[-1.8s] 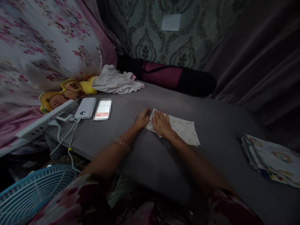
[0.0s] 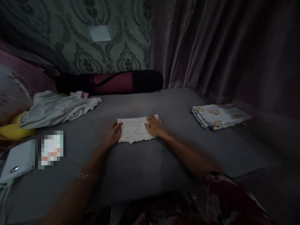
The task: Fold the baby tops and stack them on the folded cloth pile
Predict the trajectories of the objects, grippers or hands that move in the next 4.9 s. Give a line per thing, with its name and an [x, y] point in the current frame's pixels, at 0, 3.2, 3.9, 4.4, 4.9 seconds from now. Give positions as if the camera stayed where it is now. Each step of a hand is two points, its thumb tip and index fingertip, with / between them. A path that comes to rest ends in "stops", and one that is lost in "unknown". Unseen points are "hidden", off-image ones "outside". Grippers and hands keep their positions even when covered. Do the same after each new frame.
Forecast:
folded white baby top with small print: [138, 129] [230, 111] [223, 100] stops
right hand: [146, 124]/[147, 118] [237, 108]/[235, 106] unknown

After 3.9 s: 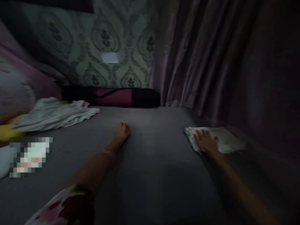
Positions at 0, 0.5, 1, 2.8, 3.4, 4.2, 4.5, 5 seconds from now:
plain white long-sleeved baby top: [49, 111] [49, 111] [49, 111] [76, 100] [106, 106] [138, 130] [148, 131] [146, 132]
left hand: [127, 128]/[127, 127] [97, 129]/[94, 128] [97, 128]/[94, 128] [66, 88]/[70, 86] [108, 77]/[107, 77] [127, 108]/[127, 109] [133, 118]/[137, 116] [129, 124]/[127, 124]

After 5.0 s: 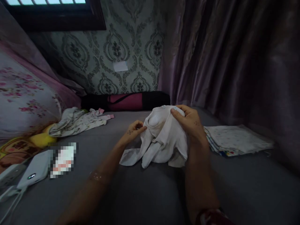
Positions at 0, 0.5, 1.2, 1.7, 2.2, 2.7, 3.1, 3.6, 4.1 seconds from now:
plain white long-sleeved baby top: [163, 134] [151, 135] [139, 131] [145, 123] [144, 122] [139, 147] [145, 168] [146, 160] [146, 146]
left hand: [147, 128]/[144, 128] [126, 122]/[125, 120] [107, 99]/[110, 98] [118, 100]/[118, 101] [110, 103]/[113, 101] [68, 113]/[80, 102] [123, 135]/[125, 138] [126, 129]/[127, 130] [128, 121]/[129, 121]
right hand: [172, 110]/[170, 110] [177, 119]/[173, 117] [179, 107]/[178, 106] [173, 104]/[173, 103] [176, 101]/[172, 100] [189, 106]/[181, 104] [161, 133]/[163, 133] [158, 128]/[159, 127] [158, 120]/[159, 120]

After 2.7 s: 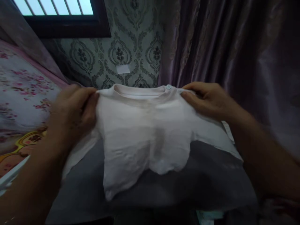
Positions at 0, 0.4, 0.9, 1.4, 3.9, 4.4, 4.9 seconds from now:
plain white long-sleeved baby top: [145, 131] [146, 156] [147, 146] [147, 134] [152, 128] stops
left hand: [96, 100]/[103, 93] [128, 129]/[129, 131] [130, 125]/[130, 126] [131, 118]/[132, 119] [165, 124]/[165, 120] [164, 123]/[164, 120] [169, 125]/[164, 120]
right hand: [183, 94]/[178, 94] [162, 126]/[163, 127] [159, 123]/[160, 123] [158, 117]/[159, 117] [192, 127]/[189, 127] [169, 123]/[168, 119] [176, 125]/[178, 123]

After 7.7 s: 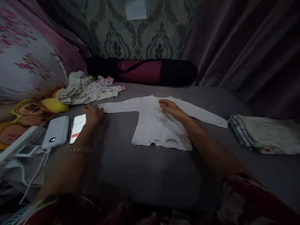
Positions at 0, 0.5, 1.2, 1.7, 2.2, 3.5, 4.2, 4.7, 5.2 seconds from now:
plain white long-sleeved baby top: [160, 122] [163, 123] [163, 122] [163, 122] [163, 122] [165, 125] [164, 125] [164, 125] [169, 128]
left hand: [103, 110]/[93, 106] [141, 143]/[135, 130] [141, 139]/[139, 132] [139, 134]/[139, 134] [132, 138]/[134, 133] [133, 143]/[133, 143] [155, 121]/[153, 113] [149, 141]/[150, 124] [157, 131]/[156, 133]
right hand: [159, 105]/[158, 102] [183, 144]/[181, 131] [185, 148]/[181, 137] [188, 145]/[183, 137] [194, 148]/[186, 138] [201, 154]/[196, 156] [168, 118]/[170, 111] [175, 148]/[167, 136] [188, 151]/[185, 157]

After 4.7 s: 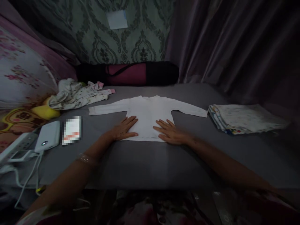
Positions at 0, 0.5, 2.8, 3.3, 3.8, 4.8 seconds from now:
plain white long-sleeved baby top: [149, 118] [151, 119] [150, 116] [151, 116] [159, 114] [161, 112]
left hand: [137, 135]/[139, 120] [143, 124]/[143, 127] [166, 141]/[167, 128] [166, 137]/[166, 129] [168, 106]/[168, 102] [175, 109]/[171, 100]
right hand: [160, 137]/[154, 128] [167, 137]/[167, 143] unknown

